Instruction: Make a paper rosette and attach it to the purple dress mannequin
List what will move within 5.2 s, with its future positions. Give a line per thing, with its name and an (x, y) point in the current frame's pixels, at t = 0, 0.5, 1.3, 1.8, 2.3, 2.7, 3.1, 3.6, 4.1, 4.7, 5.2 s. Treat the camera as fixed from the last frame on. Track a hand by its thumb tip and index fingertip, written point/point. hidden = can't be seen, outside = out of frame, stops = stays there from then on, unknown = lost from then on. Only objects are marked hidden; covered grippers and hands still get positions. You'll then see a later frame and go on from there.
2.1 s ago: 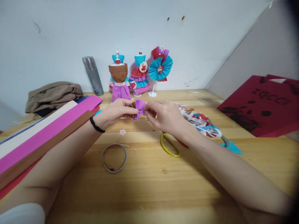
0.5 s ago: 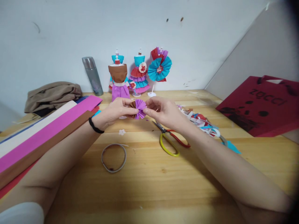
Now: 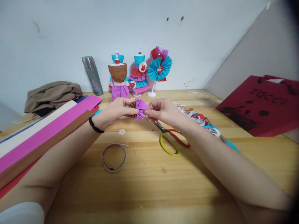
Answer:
right hand: (140, 113)/(150, 117) (146, 111)/(152, 116) (137, 113)/(150, 118) (143, 110)/(149, 115) (139, 115)/(146, 119) (141, 112)/(149, 116) (139, 117)/(144, 119) (142, 113)/(149, 115) (143, 109)/(150, 113) (141, 109)/(152, 114) (144, 109)/(152, 114)

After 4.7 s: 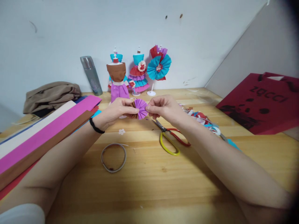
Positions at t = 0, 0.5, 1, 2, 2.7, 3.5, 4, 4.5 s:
purple and brown paper rosette: (139, 110) (138, 109) (139, 111) (139, 113) (139, 115) (139, 114) (141, 120) (139, 110)
left hand: (141, 112)/(137, 114) (140, 112)/(138, 113) (142, 115)/(142, 115) (141, 116)/(143, 115) (142, 119)/(143, 118) (141, 118)/(143, 116) (143, 124)/(142, 124) (142, 113)/(138, 113)
right hand: (140, 108)/(151, 113) (143, 109)/(151, 114) (141, 110)/(140, 110) (144, 108)/(148, 109) (141, 109)/(150, 113) (140, 111)/(151, 116) (141, 114)/(148, 119) (139, 116)/(148, 118)

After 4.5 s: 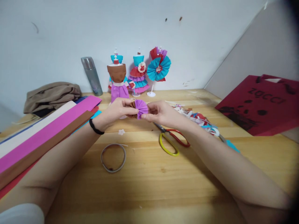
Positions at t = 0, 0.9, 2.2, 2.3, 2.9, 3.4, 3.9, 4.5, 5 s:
right hand: (139, 116)/(148, 118) (142, 112)/(151, 117) (140, 110)/(147, 116) (138, 113)/(145, 118) (141, 114)/(149, 118) (139, 114)/(151, 118) (138, 117)/(145, 120) (138, 117)/(144, 120) (145, 105)/(147, 108)

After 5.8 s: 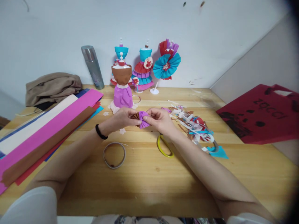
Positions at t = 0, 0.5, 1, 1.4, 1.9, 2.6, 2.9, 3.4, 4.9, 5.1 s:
purple and brown paper rosette: (141, 119) (140, 121) (141, 122) (141, 118) (141, 119) (140, 119) (141, 118) (141, 117) stops
left hand: (143, 123)/(143, 124) (142, 125)/(143, 126) (138, 123)/(149, 107) (139, 113)/(141, 111) (141, 115)/(140, 115) (143, 118)/(140, 119) (145, 122)/(145, 116) (143, 123)/(144, 116) (140, 118)/(135, 119) (139, 120)/(137, 120)
right hand: (141, 118)/(145, 120) (139, 120)/(143, 121) (138, 119)/(143, 121) (140, 116)/(145, 118) (140, 117)/(144, 119) (140, 116)/(144, 118) (141, 115)/(145, 117) (142, 115)/(145, 117) (145, 114)/(145, 111) (144, 115)/(144, 112)

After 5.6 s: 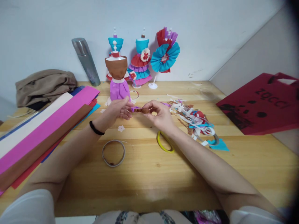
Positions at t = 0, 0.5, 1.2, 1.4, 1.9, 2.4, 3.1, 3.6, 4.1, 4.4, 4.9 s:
purple and brown paper rosette: (138, 110) (137, 115) (137, 113) (137, 113) (137, 114) (137, 116) stops
left hand: (132, 96)/(134, 106) (141, 114)/(141, 110) (142, 117)/(142, 113) (142, 118)/(141, 115) (141, 120)/(142, 116) (141, 123)/(141, 117) (143, 120)/(142, 117) (142, 120)/(141, 116) (141, 120)/(141, 117) (142, 124)/(143, 120) (143, 122)/(141, 119)
right hand: (143, 113)/(144, 111) (148, 114)/(140, 111) (138, 115)/(143, 113) (136, 116)/(142, 114) (139, 114)/(143, 115) (139, 115)/(143, 115) (141, 114)/(143, 113) (142, 114)/(142, 111) (142, 114)/(143, 110) (141, 116)/(142, 111) (140, 118)/(140, 113)

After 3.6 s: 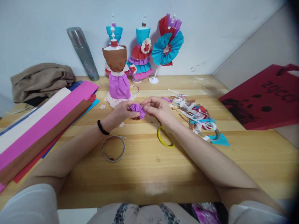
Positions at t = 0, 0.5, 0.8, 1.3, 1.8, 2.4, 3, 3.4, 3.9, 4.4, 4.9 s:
left hand: (142, 115)/(141, 111) (141, 115)/(141, 112) (142, 119)/(143, 115) (143, 117)/(142, 114) (143, 118)/(143, 114) (141, 116)/(143, 111) (142, 115)/(141, 111) (142, 116)/(143, 111) (141, 116)/(143, 111) (142, 117)/(143, 101) (143, 114)/(142, 112)

